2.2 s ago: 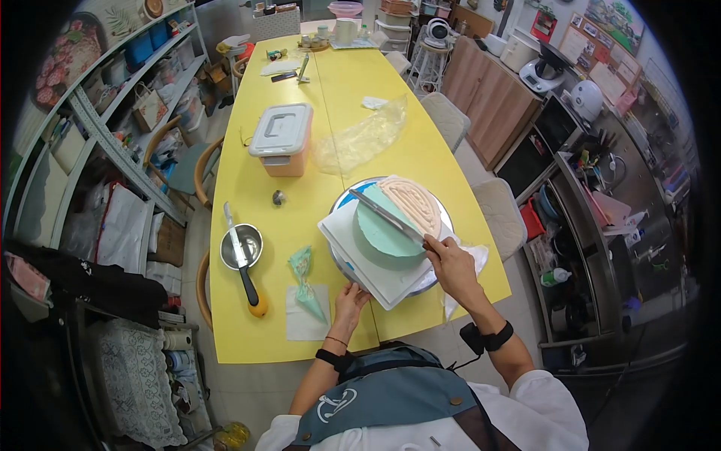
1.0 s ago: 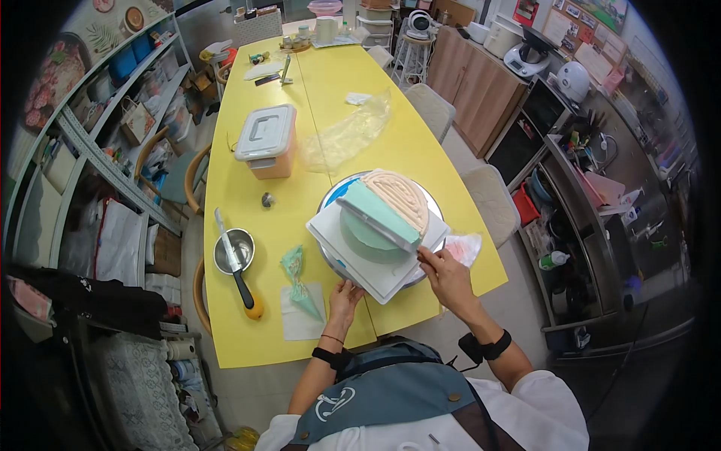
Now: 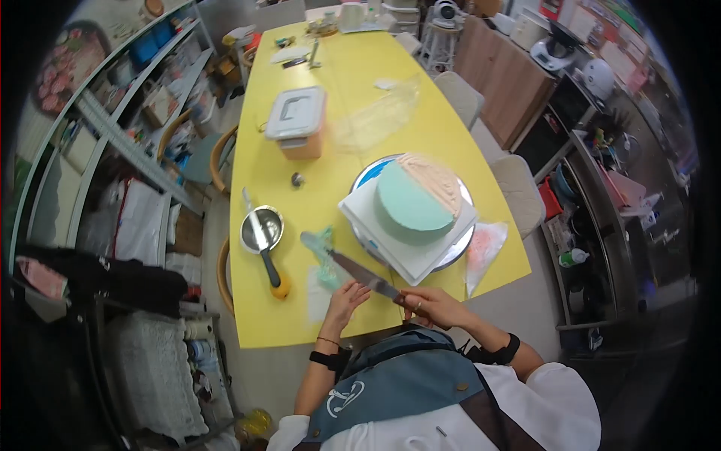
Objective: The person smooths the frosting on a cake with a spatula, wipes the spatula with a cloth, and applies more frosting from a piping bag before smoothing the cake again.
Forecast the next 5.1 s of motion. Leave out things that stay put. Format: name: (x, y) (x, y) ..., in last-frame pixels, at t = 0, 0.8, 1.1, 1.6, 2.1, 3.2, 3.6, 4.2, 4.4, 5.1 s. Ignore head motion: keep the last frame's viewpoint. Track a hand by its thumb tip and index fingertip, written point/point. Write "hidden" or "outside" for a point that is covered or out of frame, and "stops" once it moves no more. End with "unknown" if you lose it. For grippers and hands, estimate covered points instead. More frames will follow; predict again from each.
long metal spatula with wooden handle: (370, 280) (334, 287) (354, 287) (391, 318) (434, 200) (361, 176) (369, 182) (304, 339) (296, 386) outside
green and peach cake with board on turntable: (413, 206) (413, 206) (413, 206) (413, 206) (413, 206) (408, 215) (407, 216) (406, 223) stops
left hand: (355, 284)/(360, 279) (272, 335)/(291, 340) (301, 352)/(306, 346) (350, 339)/(353, 332) (396, 305)/(400, 298) (419, 278)/(421, 271) (424, 276)/(424, 267) (306, 438)/(303, 432) outside outside
right hand: (408, 297)/(398, 299) (379, 310)/(361, 327) (384, 301)/(379, 306) (433, 331)/(429, 326) (502, 230)/(488, 217) (397, 157)/(383, 149) (412, 158)/(396, 151) (361, 341)/(343, 323) (349, 381)/(326, 367) outside

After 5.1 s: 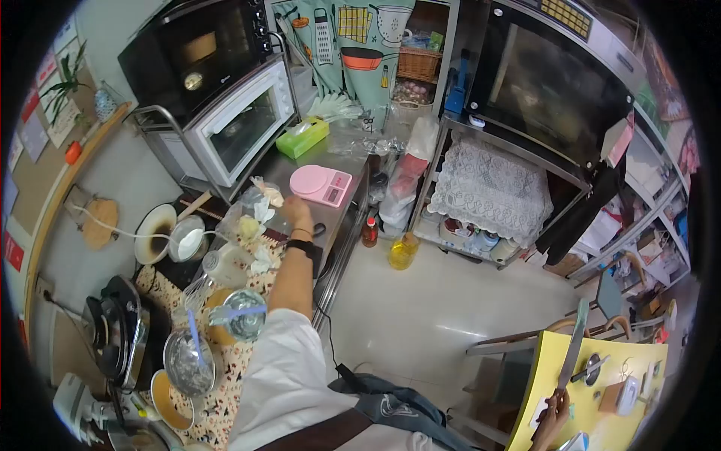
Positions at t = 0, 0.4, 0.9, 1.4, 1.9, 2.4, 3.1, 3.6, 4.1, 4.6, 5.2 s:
long metal spatula with wooden handle: (569, 363) (552, 368) (559, 366) (578, 398) outside outside (596, 438) (587, 444) hidden hidden hidden
crumpled white wiping cloth: (265, 210) (265, 198) (266, 185) (552, 375) outside (587, 441) (592, 435) (580, 440) (575, 401) (560, 416) (559, 413)
left hand: (296, 196)/(297, 196) (263, 217)/(258, 212) (266, 192)/(267, 194) (551, 367)/(555, 366) outside (590, 438)/(590, 437) (593, 435)/(594, 435) (581, 443)/(583, 439) (575, 405)/(578, 403) (570, 421)/(568, 416) (559, 420)/(553, 423)
right hand: (557, 398)/(562, 388) (542, 394)/(542, 392) (547, 394)/(545, 392) (560, 436)/(564, 424) outside outside outside outside unknown

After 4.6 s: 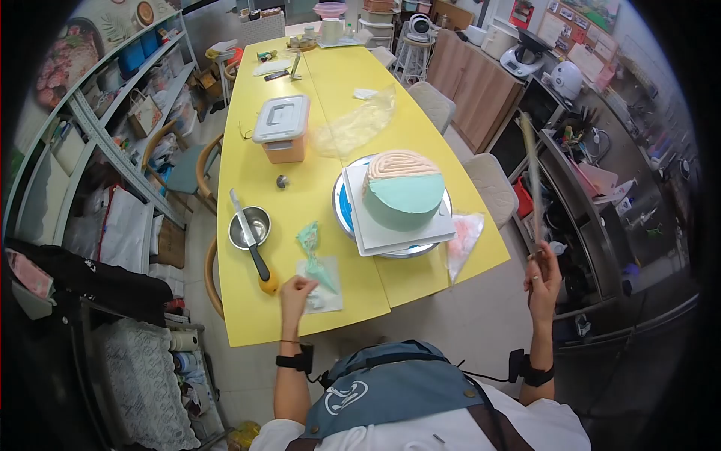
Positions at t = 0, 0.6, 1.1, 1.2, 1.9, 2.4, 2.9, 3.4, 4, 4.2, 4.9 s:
long metal spatula with wooden handle: (536, 209) (569, 197) (557, 187) (557, 190) (527, 208) (512, 202) (527, 190) (537, 145) (423, 139) (384, 134) (344, 166)
crumpled white wiping cloth: (314, 300) (309, 284) (311, 289) (309, 289) (307, 289) (308, 293) stops
left hand: (317, 283)/(311, 288) (319, 286)/(326, 292) (339, 299)/(335, 294) (336, 300)/(332, 298) (330, 300)/(329, 300) (331, 304)/(327, 299) (352, 254)/(357, 256) (371, 257)/(385, 253) (356, 258)/(366, 253) (364, 252)/(371, 247) (410, 250)/(407, 249)
right hand: (533, 263)/(540, 241) (563, 238)/(564, 226) (559, 223)/(558, 212) (558, 227)/(558, 216) (529, 237)/(528, 225) (519, 236)/(515, 227) (533, 219)/(525, 213) (564, 177)/(558, 164) (477, 132)/(459, 121) (427, 115)/(413, 111) (362, 142)/(352, 144)

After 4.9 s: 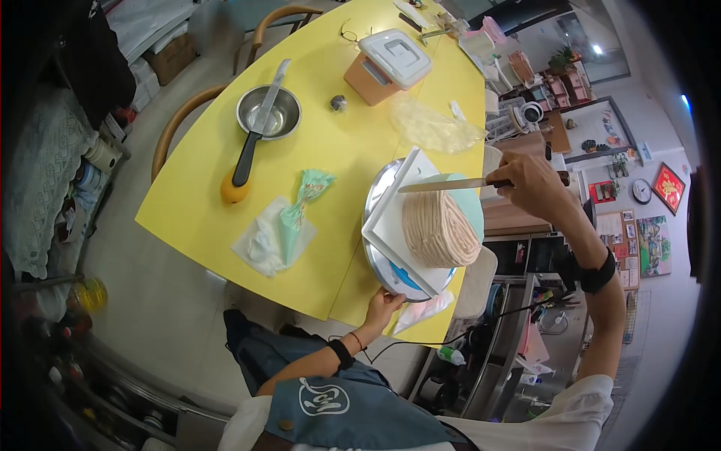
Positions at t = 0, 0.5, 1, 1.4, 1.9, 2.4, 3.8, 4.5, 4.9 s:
long metal spatula with wooden handle: (462, 184) (458, 183) (457, 184) (459, 186) (460, 187) (462, 192) (462, 203) (464, 212) (464, 220)
left hand: (404, 294)/(399, 288) (403, 295)/(398, 289) (401, 293)/(396, 289) (401, 292)/(396, 289) (395, 289)/(390, 287) (380, 271)/(375, 271) (383, 284)/(384, 281) (379, 274)/(380, 274) (379, 277)/(382, 277)
right hand: (506, 190)/(494, 179) (499, 186)/(489, 178) (499, 186)/(489, 178) (502, 188)/(490, 181) (502, 189)/(490, 182) (506, 193)/(491, 185) (506, 206)/(492, 201) (508, 220)/(493, 209) (509, 225)/(492, 217)

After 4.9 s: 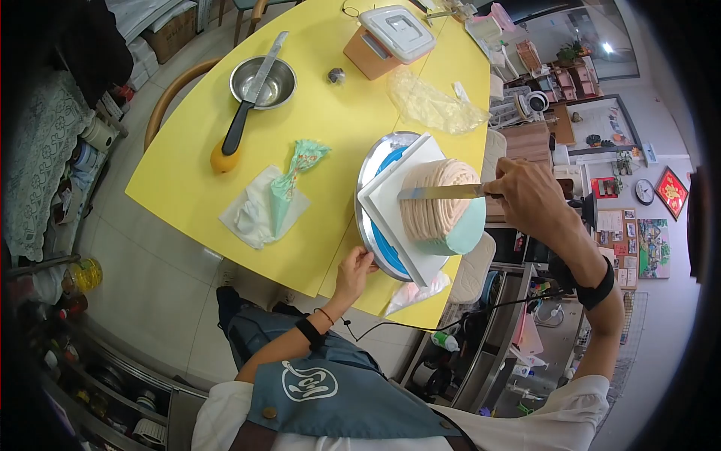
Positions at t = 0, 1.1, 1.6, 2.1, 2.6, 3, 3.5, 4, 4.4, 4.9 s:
long metal spatula with wooden handle: (462, 192) (463, 204) (464, 211) (458, 216) (463, 199) (460, 209) (465, 215) (509, 225) (488, 170) (474, 166)
right hand: (510, 200)/(492, 190) (511, 209)/(492, 205) (509, 226)/(494, 213) (514, 224)/(498, 212) (512, 206)/(497, 198) (504, 219)/(494, 211) (501, 224)/(505, 221) (553, 244)/(544, 229) (534, 186)/(525, 175) (517, 171)/(508, 165)

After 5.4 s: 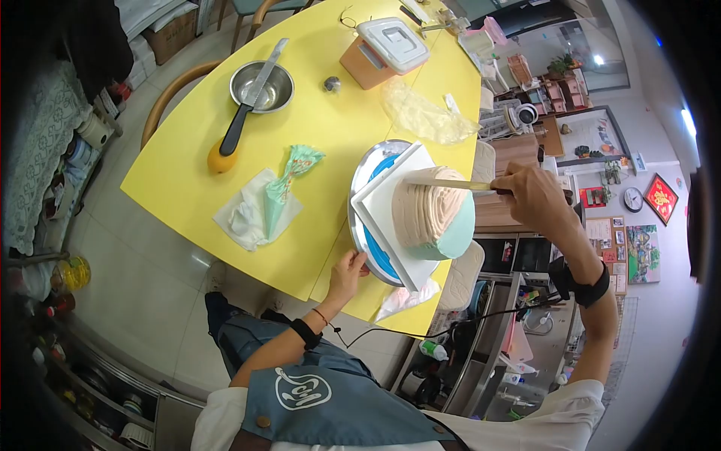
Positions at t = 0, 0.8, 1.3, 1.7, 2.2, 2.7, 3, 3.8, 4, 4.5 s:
long metal spatula with wooden handle: (469, 185) (460, 189) (463, 177) (463, 203) (463, 182) (459, 199) (460, 202) (450, 184) (449, 196) (459, 181)
left hand: (363, 253)/(365, 261) (361, 249)/(363, 257) (359, 243)/(362, 251) (354, 231)/(358, 239) (360, 248)/(366, 253) (358, 244)/(361, 248) (357, 243)/(361, 248) (356, 243)/(359, 248) (356, 239)/(358, 244) (355, 237)/(358, 241)
right hand: (511, 194)/(499, 186) (500, 195)/(488, 187) (505, 183)/(494, 175) (508, 213)/(494, 205) (496, 189)/(495, 184) (497, 208)/(484, 200) (500, 211)/(486, 205) (491, 193)/(488, 188) (487, 210)/(483, 199) (498, 189)/(487, 181)

